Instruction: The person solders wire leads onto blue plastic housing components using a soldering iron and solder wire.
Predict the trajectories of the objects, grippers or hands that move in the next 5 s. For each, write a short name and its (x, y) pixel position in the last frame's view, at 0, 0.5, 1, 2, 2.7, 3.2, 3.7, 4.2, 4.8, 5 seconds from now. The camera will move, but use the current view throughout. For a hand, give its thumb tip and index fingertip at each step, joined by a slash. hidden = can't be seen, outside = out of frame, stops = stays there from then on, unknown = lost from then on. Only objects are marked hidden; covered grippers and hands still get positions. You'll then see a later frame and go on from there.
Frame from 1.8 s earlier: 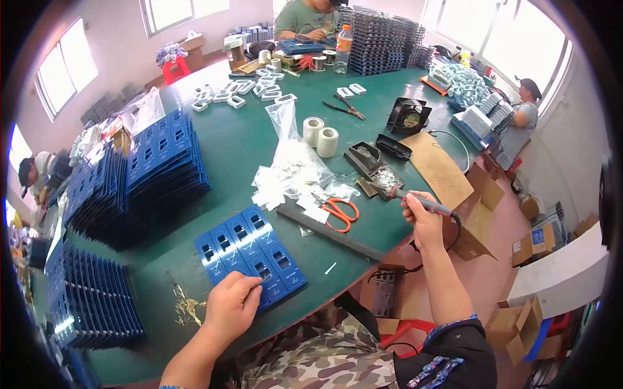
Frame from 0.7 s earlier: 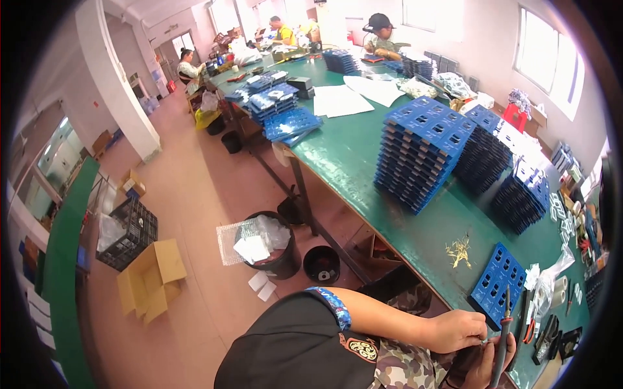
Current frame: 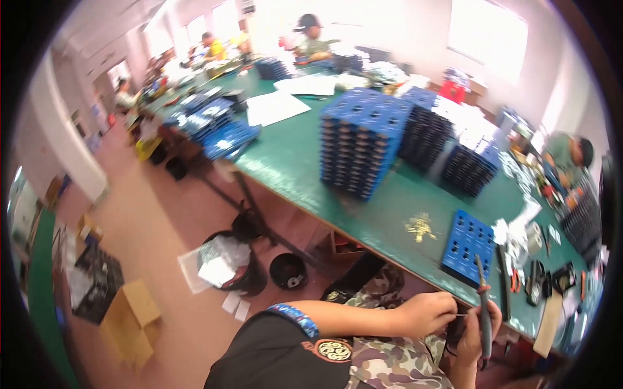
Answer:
gray soldering iron with red collar: (485, 307) (481, 312) (508, 301) (511, 291) (505, 294) stops
thin silver solder wire: (461, 315) (457, 301) (461, 252) (474, 256) (481, 266) stops
left hand: (451, 318)/(450, 313) (447, 301)/(449, 298) (451, 252)/(455, 249) (464, 256)/(471, 252) (472, 267)/(477, 264) unknown
right hand: (471, 315)/(489, 300) (467, 312)/(483, 302) (505, 302)/(509, 293) (512, 293)/(513, 288) (505, 296)/(506, 292) stops

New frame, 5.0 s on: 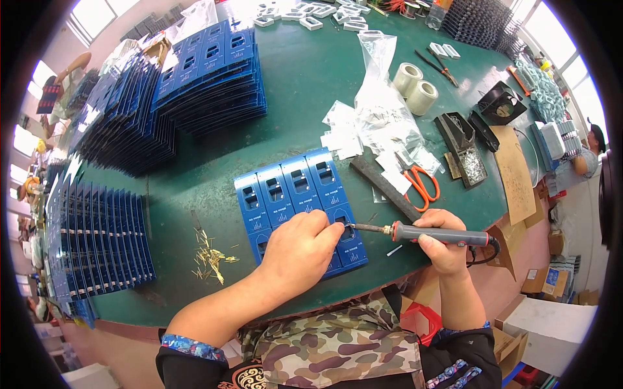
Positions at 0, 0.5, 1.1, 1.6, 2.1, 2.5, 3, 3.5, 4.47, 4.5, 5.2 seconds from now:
gray soldering iron with red collar: (419, 233) (423, 231) (417, 235) (427, 234) (400, 255) (427, 242) (423, 243) (427, 241) (428, 240) (428, 240) (398, 234)
thin silver solder wire: (348, 226) (347, 224) (346, 225) (346, 241) (374, 275) (345, 238) (343, 237) (342, 238) (342, 238) (343, 238) (315, 231)
left hand: (332, 238)/(337, 229) (332, 239)/(338, 230) (332, 238)/(337, 229) (334, 252)/(336, 246) (360, 286)/(362, 276) (327, 252)/(331, 242) (323, 251)/(329, 242) (321, 253)/(328, 243) (323, 252)/(329, 243) (323, 252)/(329, 243) (297, 246)/(302, 236)
right hand: (420, 240)/(418, 228) (425, 237)/(423, 226) (417, 241)/(416, 230) (431, 241)/(429, 225) (388, 271)/(397, 245) (431, 246)/(426, 234) (423, 248)/(419, 236) (428, 244)/(425, 233) (429, 246)/(424, 236) (431, 245)/(427, 234) (398, 239)/(394, 226)

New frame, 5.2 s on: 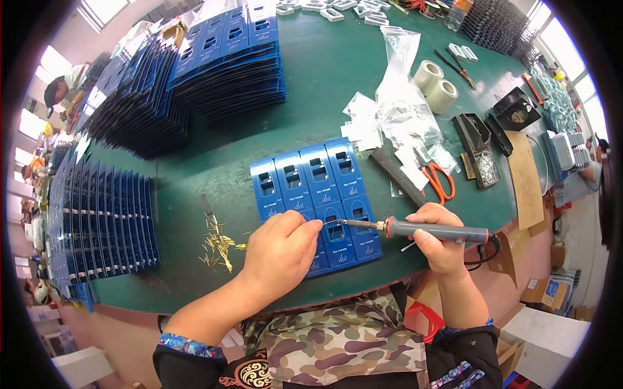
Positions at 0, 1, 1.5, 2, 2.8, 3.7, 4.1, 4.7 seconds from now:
thin silver solder wire: (331, 222) (332, 226) (332, 226) (332, 226) (332, 226) (337, 237) stops
left hand: (311, 236)/(318, 226) (312, 241)/(319, 231) (313, 241)/(319, 231) (313, 240)/(319, 230) (312, 241)/(318, 232) (319, 250)/(327, 241) stops

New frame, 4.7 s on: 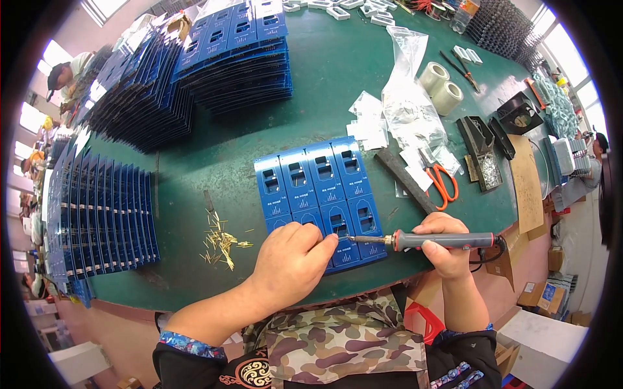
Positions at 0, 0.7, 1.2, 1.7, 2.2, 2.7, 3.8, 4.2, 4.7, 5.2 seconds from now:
gray soldering iron with red collar: (416, 241) (407, 242) (382, 240) (397, 237) (396, 238) (396, 240) (393, 242) (403, 239) (395, 244) (392, 245)
thin silver solder wire: (343, 237) (345, 259) (330, 257) (311, 229) stops
left hand: (324, 250)/(332, 242) (331, 272)/(332, 265) (313, 270)/(314, 258) (291, 245)/(297, 232) (291, 245)/(298, 233) stops

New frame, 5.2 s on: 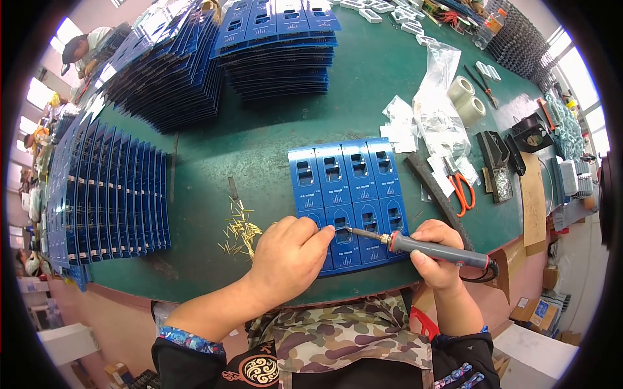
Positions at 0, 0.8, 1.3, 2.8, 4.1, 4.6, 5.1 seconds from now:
gray soldering iron with red collar: (417, 246) (421, 248) (421, 249) (417, 250) (397, 244) (400, 243) (404, 242)
thin silver solder wire: (341, 229) (345, 239) (346, 239) (353, 267) (314, 231) stops
left hand: (320, 244)/(329, 232) (324, 253)/(336, 242) (326, 253)/(337, 242) (334, 276)/(344, 273) (297, 245)/(301, 236) stops
right hand: (411, 254)/(416, 241) (419, 255)/(421, 241) (418, 257)/(419, 243) (412, 265)/(419, 242) (392, 252)/(392, 235) (395, 249)/(394, 234) (398, 248)/(396, 233)

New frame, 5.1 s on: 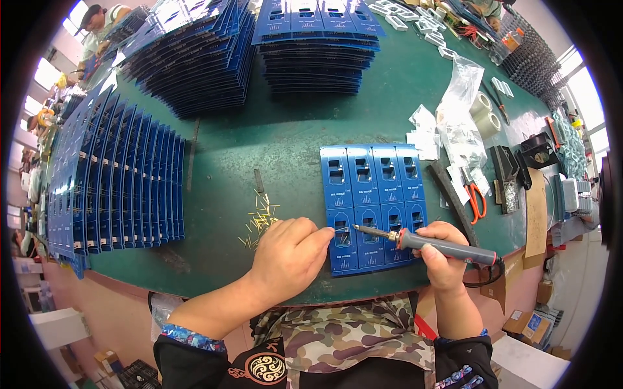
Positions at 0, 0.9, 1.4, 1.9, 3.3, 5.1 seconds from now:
gray soldering iron with red collar: (424, 244) (423, 245) (419, 248) (421, 249) (421, 256) (414, 257)
thin silver solder wire: (342, 230) (342, 231) (344, 233) (344, 231) (347, 242) (393, 274)
left hand: (323, 241)/(329, 234) (325, 244)/(330, 236) (327, 244)/(332, 237) (326, 244)/(332, 236) (331, 255)/(340, 246) (383, 284)/(384, 275)
right hand: (419, 250)/(417, 235) (418, 252)/(418, 236) (413, 255)/(413, 239) (417, 254)/(416, 238) (419, 262)/(416, 246) (400, 274)/(413, 244)

